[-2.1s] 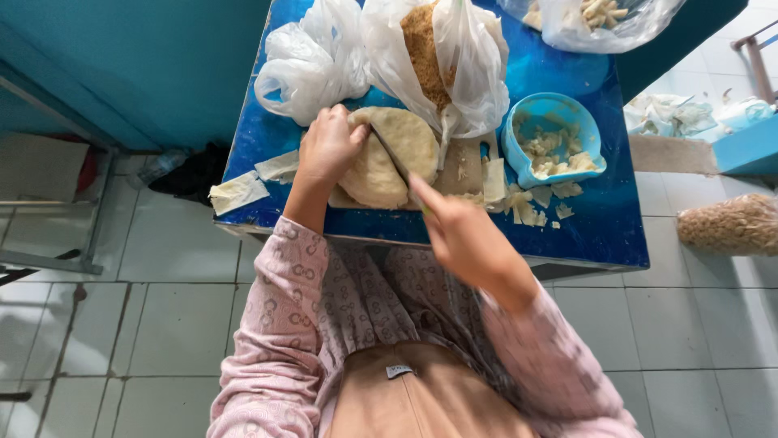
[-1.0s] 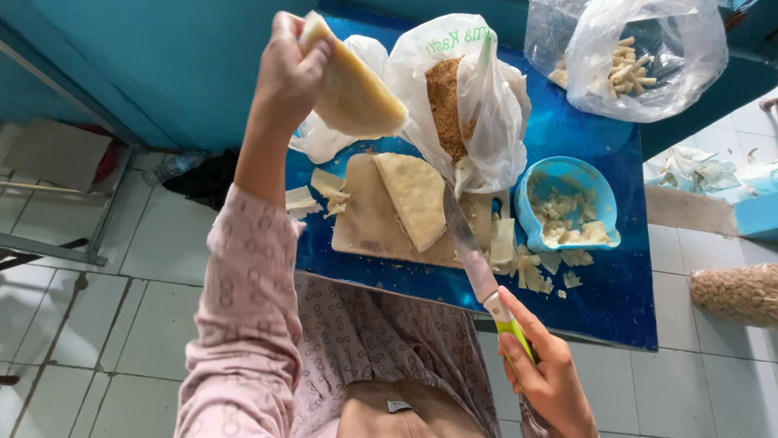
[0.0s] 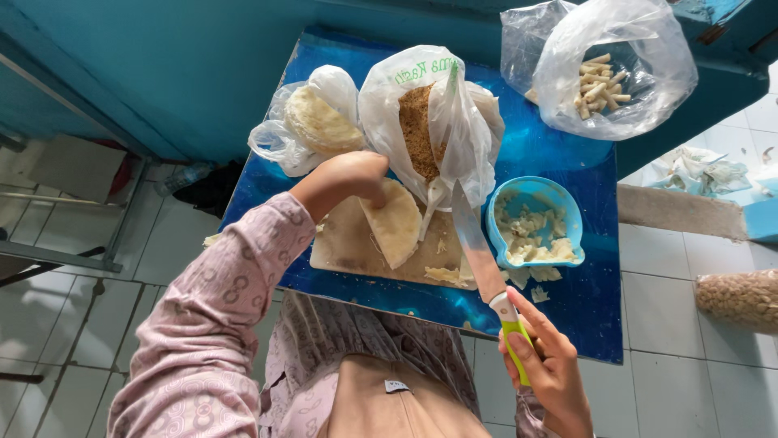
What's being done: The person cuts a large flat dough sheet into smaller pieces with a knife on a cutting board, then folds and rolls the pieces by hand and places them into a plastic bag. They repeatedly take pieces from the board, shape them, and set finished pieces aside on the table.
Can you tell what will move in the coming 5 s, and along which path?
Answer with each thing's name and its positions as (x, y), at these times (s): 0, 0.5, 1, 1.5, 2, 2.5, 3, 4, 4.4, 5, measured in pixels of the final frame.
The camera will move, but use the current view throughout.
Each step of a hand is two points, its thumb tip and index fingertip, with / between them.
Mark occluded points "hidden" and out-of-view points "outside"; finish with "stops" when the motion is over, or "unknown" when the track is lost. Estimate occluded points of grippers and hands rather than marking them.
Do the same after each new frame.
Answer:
green-handled knife: (492, 286) (495, 295) (475, 291) (373, 256) (346, 238) (337, 217) (350, 248) (592, 229) (561, 223) (561, 223)
quarter stack of dough sheets: hidden hidden hidden hidden hidden (318, 223) (327, 231) (261, 212) (247, 209) (247, 209)
wedge of layered dough sheets: (394, 223) (394, 225) (412, 208) (364, 225) (363, 220) (369, 214) (369, 214) (369, 214) (370, 210) (284, 178)
left hand: (376, 206)/(375, 182) (383, 212)/(373, 195) (404, 209)/(399, 194) (346, 233)/(315, 229) (337, 236)/(327, 202) (349, 243)/(334, 203) (351, 243)/(335, 204) (283, 221)/(275, 174) (360, 224)/(366, 205) (265, 195)/(269, 172)
right hand: (511, 336)/(513, 292) (513, 348)/(517, 302) (497, 347)/(501, 300) (392, 306)/(390, 263) (369, 302)/(365, 255) (362, 277)/(356, 232) (375, 310)/(370, 264) (593, 272)/(613, 236) (598, 245)/(596, 230) (358, 229)/(356, 217)

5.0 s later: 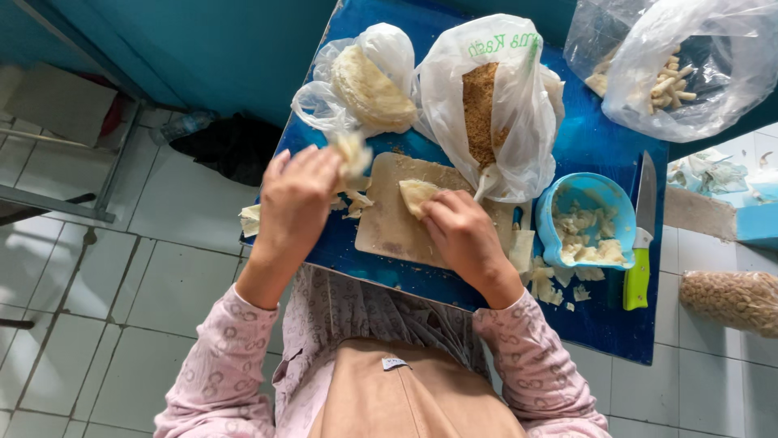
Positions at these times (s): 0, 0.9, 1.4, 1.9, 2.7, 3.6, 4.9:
wedge of layered dough sheets: (349, 156) (326, 164) stops
loose bunch of thin dough sheets: (419, 196) (398, 198) (395, 157) (391, 162) stops
small single dough wrapper: hidden hidden (417, 195) (428, 207) (428, 205) (436, 205) (436, 224)
left hand: (331, 174)/(339, 149) (397, 201)/(405, 177) (388, 147)/(392, 119) (409, 217)/(408, 202) (417, 195)/(410, 194) (419, 198)/(428, 190) (429, 218)/(426, 201)
right hand: (426, 219)/(426, 207) (431, 205)/(424, 200) (437, 219)/(432, 201) (448, 209)/(451, 205) (440, 214)/(442, 204) (523, 183)/(521, 175) (560, 267)/(568, 257)

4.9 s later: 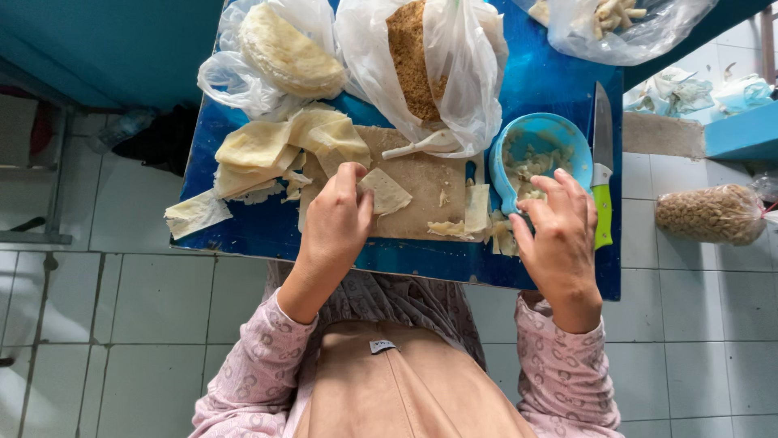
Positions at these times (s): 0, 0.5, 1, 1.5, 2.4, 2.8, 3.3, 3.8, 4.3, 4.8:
blue plastic bowl of paste: (541, 159) (541, 159) (527, 159) (532, 158) (526, 160) (526, 160) (552, 153) (555, 149) (539, 158) (548, 154)
left hand: (366, 188)/(359, 171) (352, 196)/(342, 170) (348, 194)/(335, 174) (352, 193)/(341, 171) (340, 192)/(331, 174) (341, 191)/(334, 173) (362, 185)/(354, 163) (366, 170)/(358, 156) (523, 167)/(498, 132) (513, 165)/(500, 131)
right hand: (513, 218)/(519, 206) (407, 203)/(375, 180) (494, 217)/(498, 188) (513, 219)/(517, 208) (407, 201)/(373, 165) (471, 209)/(450, 163) (550, 208)/(575, 186) (616, 143)/(602, 130) (558, 148)/(541, 129) (530, 153)/(499, 148)

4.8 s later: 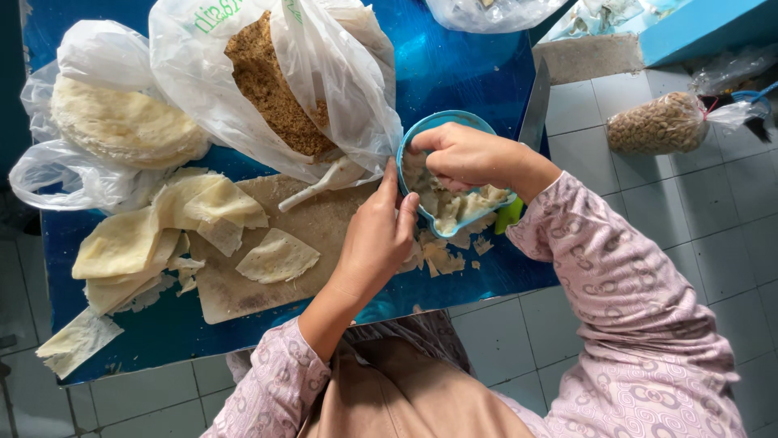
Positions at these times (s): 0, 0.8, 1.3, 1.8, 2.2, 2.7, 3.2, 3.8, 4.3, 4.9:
right hand: (437, 169)/(405, 167) (495, 286)/(460, 239) (437, 196)/(412, 187) (486, 274)/(441, 230) (467, 269)/(442, 223) (498, 248)/(472, 211) (481, 169)/(463, 157) (454, 186)/(424, 170) (473, 206)/(438, 195) (443, 190)/(438, 194)

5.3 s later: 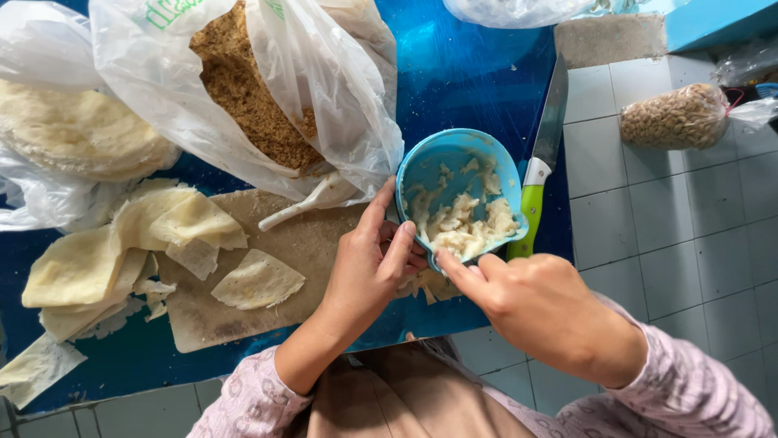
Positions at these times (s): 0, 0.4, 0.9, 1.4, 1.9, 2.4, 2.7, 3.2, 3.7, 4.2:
small single dough wrapper: (258, 281) (258, 281) (258, 281) (272, 303) (259, 311) (261, 321) (250, 331) (239, 338) (228, 370) (228, 370)
white plastic spoon: (304, 204) (304, 204) (304, 204) (304, 204) (304, 204) (285, 214) (299, 210) (298, 184) (297, 149) (294, 126)
left hand: (411, 228)/(394, 180) (410, 235)/(396, 187) (177, 359)/(140, 347) (212, 351)/(196, 352) (211, 357)/(190, 350) (215, 359)/(195, 367) (207, 363)/(186, 352) (203, 355)/(185, 344) (213, 247)/(211, 209) (181, 310)/(162, 314)
right hand: (488, 287)/(443, 246) (483, 316)/(451, 285) (342, 358)/(322, 337) (291, 352)/(227, 347) (288, 343)/(207, 335) (260, 273)/(243, 268) (237, 278)/(244, 265) (265, 249)/(270, 254) (241, 181)/(250, 177) (287, 121)/(283, 128)

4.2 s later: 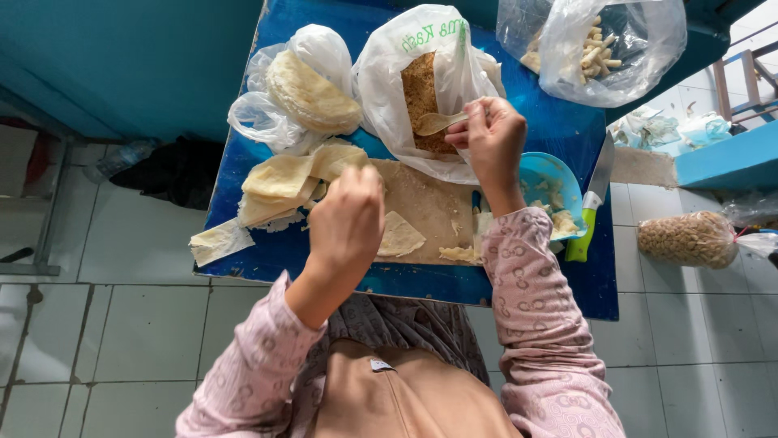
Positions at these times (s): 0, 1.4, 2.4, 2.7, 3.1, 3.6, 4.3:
small single dough wrapper: (399, 236) (392, 242) (380, 242) (382, 241) (386, 236) (380, 234) (379, 233)
white plastic spoon: (447, 120) (449, 126) (396, 256) (422, 198) (393, 186) stops
left hand: (378, 194)/(369, 191) (376, 240)/(370, 236) (365, 250)/(351, 220) (374, 246)/(363, 219) (377, 244)/(371, 234) stops
right hand: (475, 98)/(465, 106) (476, 111)/(465, 117) (416, 284)/(411, 278) (424, 235)/(413, 228) (416, 227)/(416, 212) (399, 232)/(400, 218) (402, 256)/(388, 239)

